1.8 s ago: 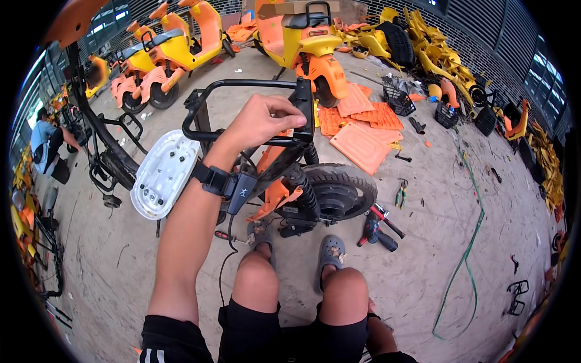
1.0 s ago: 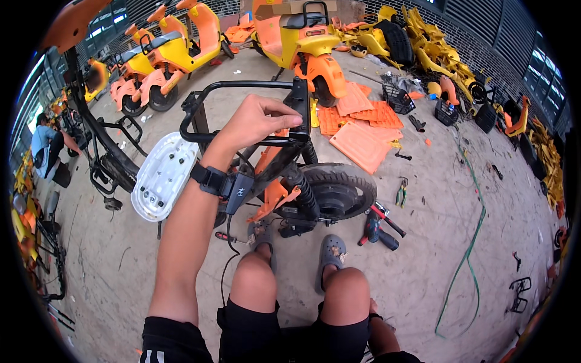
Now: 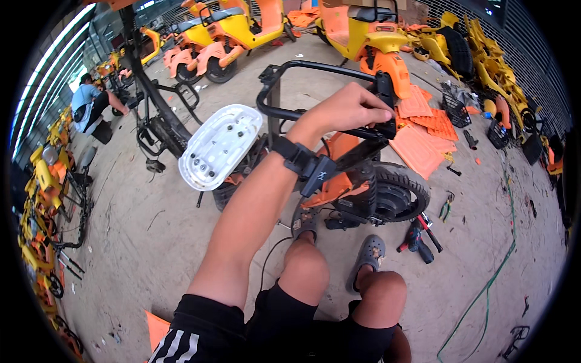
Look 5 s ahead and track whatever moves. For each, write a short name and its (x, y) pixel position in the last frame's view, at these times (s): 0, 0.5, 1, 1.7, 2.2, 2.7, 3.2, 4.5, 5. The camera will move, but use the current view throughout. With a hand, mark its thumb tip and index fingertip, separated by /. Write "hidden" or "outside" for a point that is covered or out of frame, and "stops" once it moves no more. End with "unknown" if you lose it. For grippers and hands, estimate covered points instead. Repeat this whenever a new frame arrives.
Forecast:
left hand: (389, 117)/(390, 115) (392, 120)/(387, 113) (385, 112)/(384, 110) (386, 114)/(375, 108) (384, 115)/(374, 109) (394, 122)/(394, 115) (395, 123)/(387, 117) (384, 109)/(380, 101) (340, 79)/(335, 71)

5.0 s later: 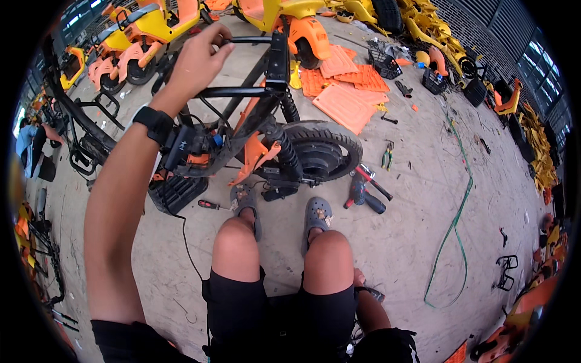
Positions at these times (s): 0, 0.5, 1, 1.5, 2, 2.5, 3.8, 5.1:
small metal wrench: hidden hidden hidden (343, 196) (326, 182) (326, 191) (323, 186) (323, 187)
left hand: (232, 47)/(227, 40) (222, 54)/(217, 49) (225, 59)/(218, 57) (226, 60)/(219, 59) (226, 68)/(223, 65) (227, 69)/(228, 64) (225, 63)/(220, 61) (221, 60)/(215, 58)
right hand: (345, 271)/(348, 274) (347, 275)/(351, 279) (344, 274)/(349, 279) (338, 197)/(338, 203) (323, 183)/(320, 193) (328, 182)/(325, 185) (324, 187)/(328, 186) (322, 188)/(322, 194)

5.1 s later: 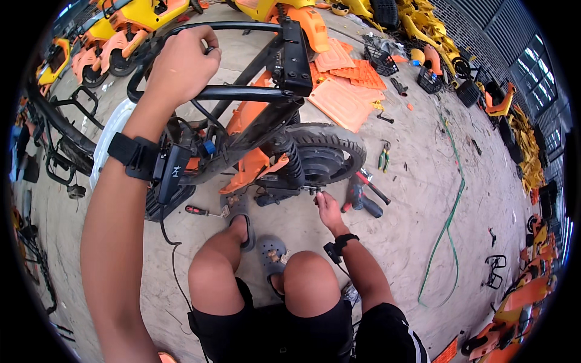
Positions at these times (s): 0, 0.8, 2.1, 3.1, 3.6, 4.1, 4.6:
small metal wrench: (319, 192) (314, 194) (308, 197) (309, 196) (311, 190) (314, 193) (301, 240)
left hand: (214, 50)/(206, 48) (211, 48)/(205, 49) (220, 44)/(211, 44) (222, 51)/(220, 49) (222, 50)/(221, 48) (220, 51)/(218, 49) (224, 49)/(224, 47)
right hand: (318, 194)/(317, 200) (314, 198)/(317, 196) (308, 198)/(300, 199) (312, 189)/(300, 193) (319, 183)/(308, 185) (319, 188)/(316, 194) (305, 255)/(301, 244)

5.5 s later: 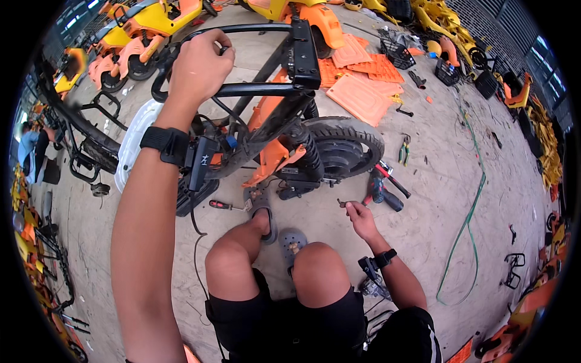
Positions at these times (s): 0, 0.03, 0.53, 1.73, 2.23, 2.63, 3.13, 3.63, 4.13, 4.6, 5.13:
small metal wrench: (343, 203) (342, 201) (341, 187) (343, 185) (334, 187) (334, 185) (331, 186) (344, 187) (345, 183) (343, 184) (341, 186)
right hand: (348, 205)/(344, 208) (347, 203)/(344, 206) (344, 191)/(346, 189) (342, 185)/(351, 194) (340, 187)/(322, 197) (340, 185)/(323, 197) (337, 185)/(319, 199) (346, 191)/(352, 193) (346, 186)/(358, 182) (347, 189)/(360, 184) (345, 190)/(356, 193)

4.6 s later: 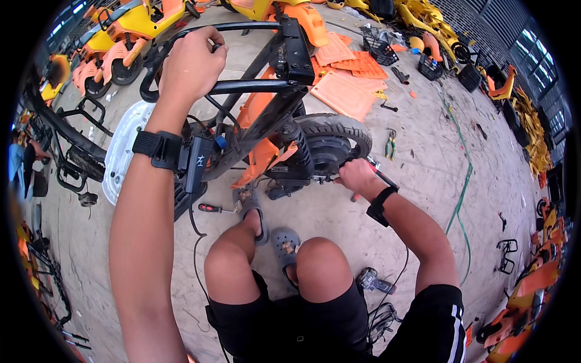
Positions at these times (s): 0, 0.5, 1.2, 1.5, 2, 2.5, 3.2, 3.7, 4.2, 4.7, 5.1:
small metal wrench: (332, 180) (330, 182) (327, 186) (331, 186) (337, 181) (335, 181) (338, 178) (342, 176) (345, 175) (340, 181) (331, 188)
left hand: (223, 46)/(214, 45) (220, 45)/(211, 45) (218, 48)/(210, 48) (219, 50)/(212, 50) (221, 48)/(214, 47) (219, 50)/(218, 48) (224, 54)/(219, 50) (230, 59)/(228, 50) (229, 47)/(227, 47) (230, 51)/(225, 50) (221, 46)/(210, 47)
right hand: (337, 185)/(349, 179) (334, 186)/(345, 188) (329, 189)/(331, 192) (335, 190)/(338, 191) (342, 184)/(349, 184) (341, 184)/(352, 182) (342, 180)/(352, 176) (349, 177)/(353, 173) (350, 177)/(356, 173) (346, 182)/(357, 183) (340, 179)/(337, 191)

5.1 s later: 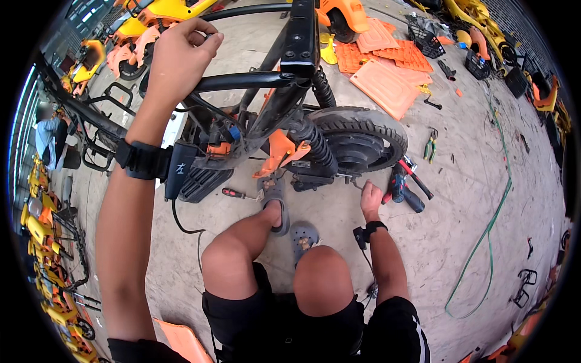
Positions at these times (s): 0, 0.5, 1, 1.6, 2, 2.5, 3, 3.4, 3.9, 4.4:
small metal wrench: (358, 186) (350, 184) (343, 208) (364, 181) (364, 181) (360, 180) (362, 180) (359, 181) (368, 180) (369, 181)
left hand: (219, 35)/(211, 37) (214, 43)/(207, 45) (218, 40)/(215, 40) (223, 43)/(221, 43) (219, 50)/(225, 43) (219, 51)/(226, 48) (219, 51)/(227, 48) (224, 54)/(233, 52) (233, 61)/(233, 54) (230, 61)/(239, 56)
right hand: (368, 179)/(365, 190) (355, 181)/(349, 194) (351, 212)/(353, 217) (368, 185)/(379, 186) (368, 184)/(378, 184) (365, 182)/(376, 183) (365, 183)/(377, 183) (363, 186)/(379, 184) (369, 184)/(380, 182) (374, 186)/(386, 185)

